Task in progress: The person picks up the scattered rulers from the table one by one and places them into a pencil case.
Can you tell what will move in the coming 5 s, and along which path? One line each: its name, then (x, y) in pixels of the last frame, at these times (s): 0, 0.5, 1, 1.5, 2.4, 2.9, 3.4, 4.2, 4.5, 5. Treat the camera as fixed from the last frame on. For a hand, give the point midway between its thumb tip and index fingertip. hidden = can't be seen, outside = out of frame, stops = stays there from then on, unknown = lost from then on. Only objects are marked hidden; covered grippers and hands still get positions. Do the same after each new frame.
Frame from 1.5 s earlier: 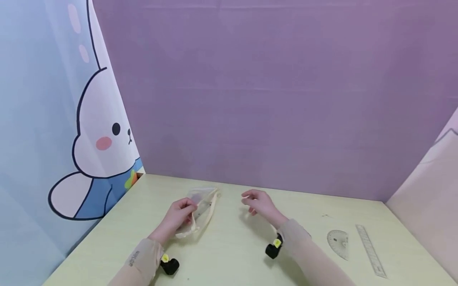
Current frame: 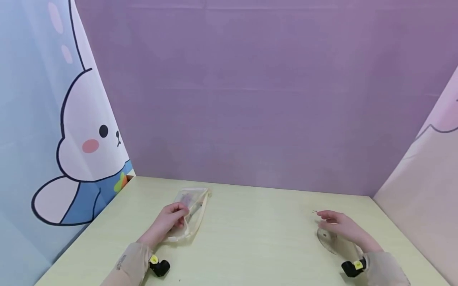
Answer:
clear semicircular protractor: (327, 238) (327, 238) (327, 236) (327, 235) (321, 229) (321, 228) (319, 227) (312, 222) (308, 223) (306, 225)
right hand: (318, 220) (332, 233) (330, 235) (329, 235) (323, 230) (326, 230) (322, 230) (313, 226) (311, 227) (309, 230)

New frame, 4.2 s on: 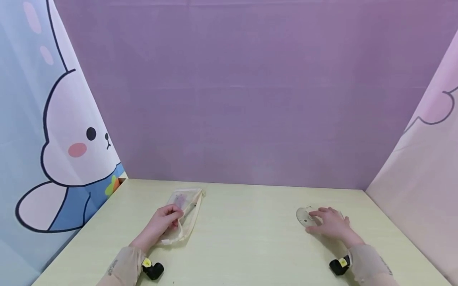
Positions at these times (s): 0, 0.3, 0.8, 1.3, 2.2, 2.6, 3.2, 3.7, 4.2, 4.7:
clear semicircular protractor: (306, 218) (302, 219) (299, 221) (302, 218) (307, 217) (306, 217) (303, 217) (300, 215) (292, 210) (281, 208)
right hand: (307, 221) (305, 223) (304, 226) (307, 224) (311, 214) (310, 215) (307, 211) (304, 209) (295, 205) (283, 204)

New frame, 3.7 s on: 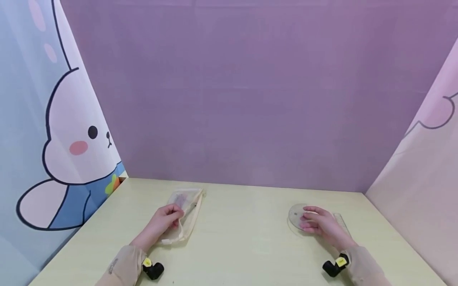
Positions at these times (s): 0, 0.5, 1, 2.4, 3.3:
clear semicircular protractor: (299, 218) (292, 212) (281, 210) (268, 212) hidden
right hand: (303, 212) (295, 208) (283, 206) (271, 208) unknown

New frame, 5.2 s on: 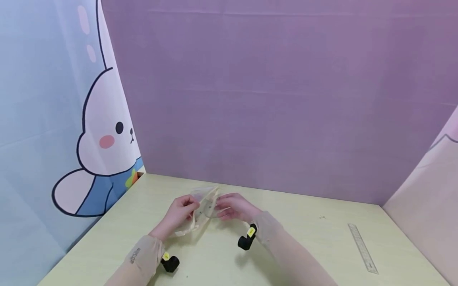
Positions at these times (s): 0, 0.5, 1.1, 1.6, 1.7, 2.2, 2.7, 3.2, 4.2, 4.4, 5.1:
right hand: (215, 202) (206, 208) (198, 220) (198, 222) (199, 222) (195, 225) (210, 215) (272, 210) (351, 219) (357, 219) (362, 227)

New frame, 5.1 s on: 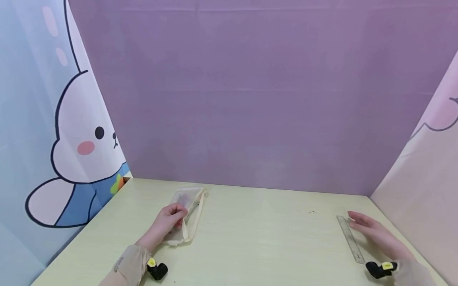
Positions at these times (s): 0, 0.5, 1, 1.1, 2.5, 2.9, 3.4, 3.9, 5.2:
clear straight ruler: (351, 239) (351, 239) (347, 237) (346, 237) (334, 237) (334, 237) (336, 239) (334, 238) (336, 242)
right hand: (350, 218) (348, 226) (344, 227) (343, 226) (332, 224) (331, 225) (333, 226) (333, 225) (328, 225)

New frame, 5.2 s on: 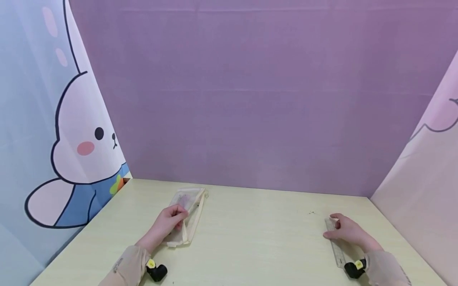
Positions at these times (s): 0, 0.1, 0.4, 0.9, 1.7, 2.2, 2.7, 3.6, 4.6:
clear straight ruler: (335, 242) (335, 243) (336, 243) (325, 233) (323, 232) (322, 233) (323, 232) (317, 229) (314, 225)
right hand: (327, 225) (329, 226) (335, 233) (327, 228) (323, 222) (320, 224) (322, 218) (317, 212) (310, 211)

